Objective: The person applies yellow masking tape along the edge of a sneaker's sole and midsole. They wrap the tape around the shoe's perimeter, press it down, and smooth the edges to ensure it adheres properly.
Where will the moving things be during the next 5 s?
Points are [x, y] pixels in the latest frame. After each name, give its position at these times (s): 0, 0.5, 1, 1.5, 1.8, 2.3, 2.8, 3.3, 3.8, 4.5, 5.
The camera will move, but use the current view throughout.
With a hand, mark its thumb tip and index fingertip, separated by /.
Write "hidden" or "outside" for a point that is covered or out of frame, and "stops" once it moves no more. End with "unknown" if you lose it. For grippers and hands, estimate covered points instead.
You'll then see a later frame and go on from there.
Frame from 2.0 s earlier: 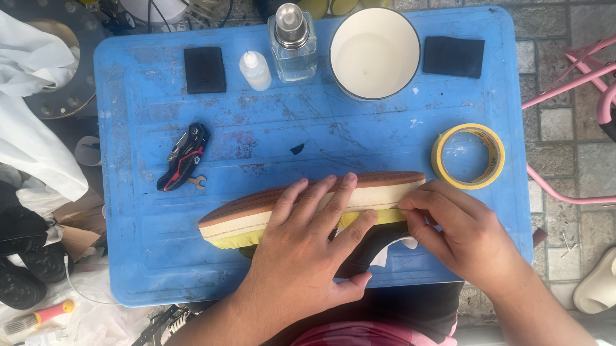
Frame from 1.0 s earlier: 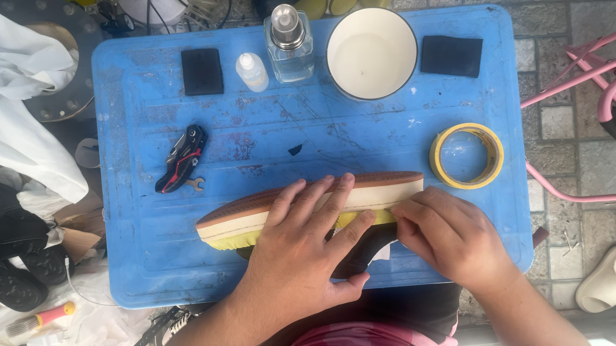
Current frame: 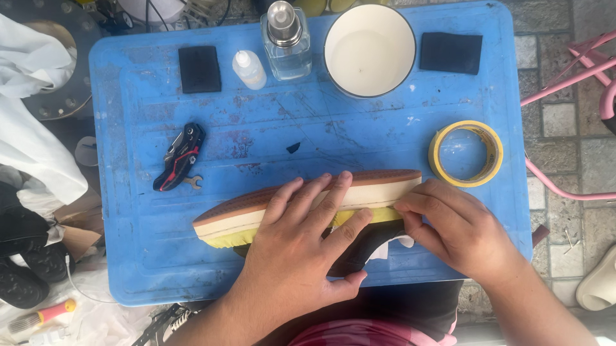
right hand: [402, 217]/[403, 201] [400, 217]/[401, 202] [397, 219]/[400, 202] [400, 216]/[402, 201] [399, 217]/[402, 204] [410, 211]/[415, 201] [420, 205]/[428, 198] [426, 204]/[436, 196] [427, 208]/[436, 199] [415, 205]/[416, 195] [414, 207]/[415, 195]

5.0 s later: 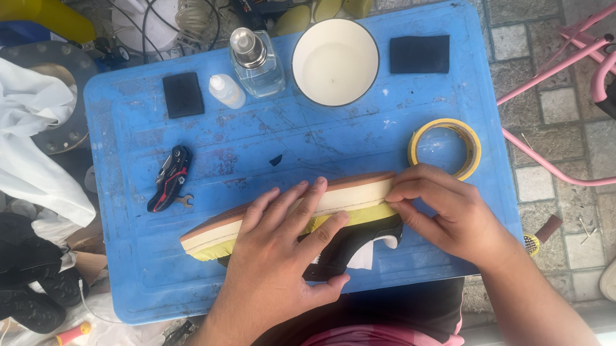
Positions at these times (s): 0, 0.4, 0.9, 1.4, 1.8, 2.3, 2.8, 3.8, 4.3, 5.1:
right hand: [396, 207]/[394, 196] [397, 209]/[397, 198] [396, 210]/[395, 199] [394, 212]/[393, 200] [392, 210]/[391, 199] [391, 213]/[387, 200] [385, 216]/[380, 200] [388, 217]/[381, 200] [384, 218]/[379, 204] [380, 220]/[373, 205]

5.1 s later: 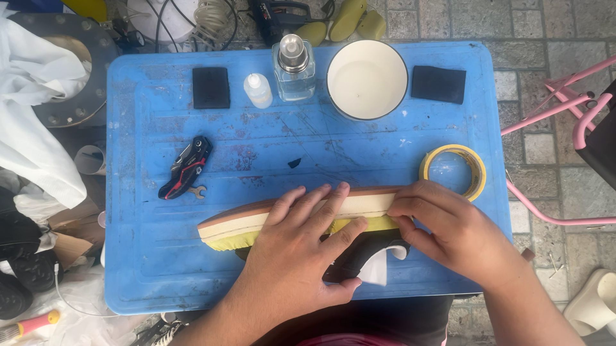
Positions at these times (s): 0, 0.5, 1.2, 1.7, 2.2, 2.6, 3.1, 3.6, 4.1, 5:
left hand: [356, 284]/[360, 220] [357, 284]/[361, 220] [358, 291]/[331, 192] stops
right hand: [398, 227]/[396, 211] [399, 228]/[397, 211] [394, 229]/[392, 213] [393, 228]/[390, 214] [391, 229]/[388, 214] [389, 231]/[387, 215] [390, 227]/[386, 213] [385, 234]/[382, 217] [384, 230]/[380, 214] [382, 230]/[380, 214]

